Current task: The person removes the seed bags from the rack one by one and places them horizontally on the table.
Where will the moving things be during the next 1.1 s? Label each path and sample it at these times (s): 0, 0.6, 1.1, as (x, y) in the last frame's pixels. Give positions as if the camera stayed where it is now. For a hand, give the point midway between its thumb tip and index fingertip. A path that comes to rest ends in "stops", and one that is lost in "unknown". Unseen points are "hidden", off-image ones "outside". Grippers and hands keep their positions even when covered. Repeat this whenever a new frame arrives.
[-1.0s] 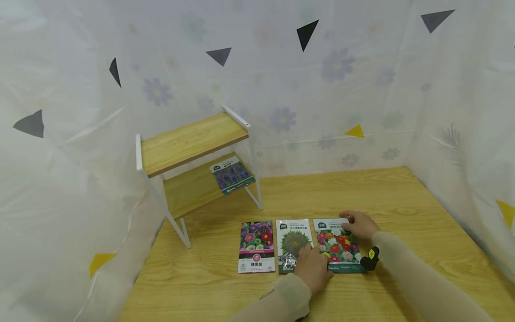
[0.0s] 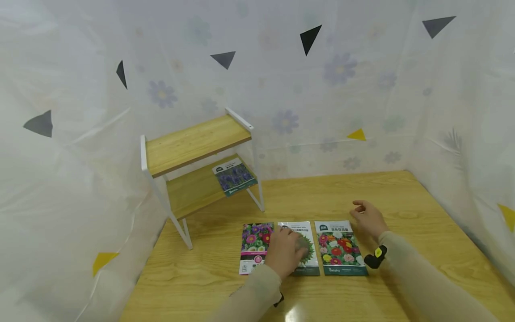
left hand: (306, 243) (263, 220) (233, 194)
right hand: (354, 205) (343, 190) (310, 189)

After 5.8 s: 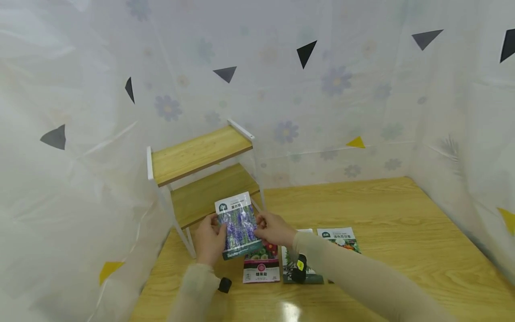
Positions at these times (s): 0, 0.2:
purple lavender seed packet: (239, 225) (249, 228)
right hand: (257, 229) (269, 233)

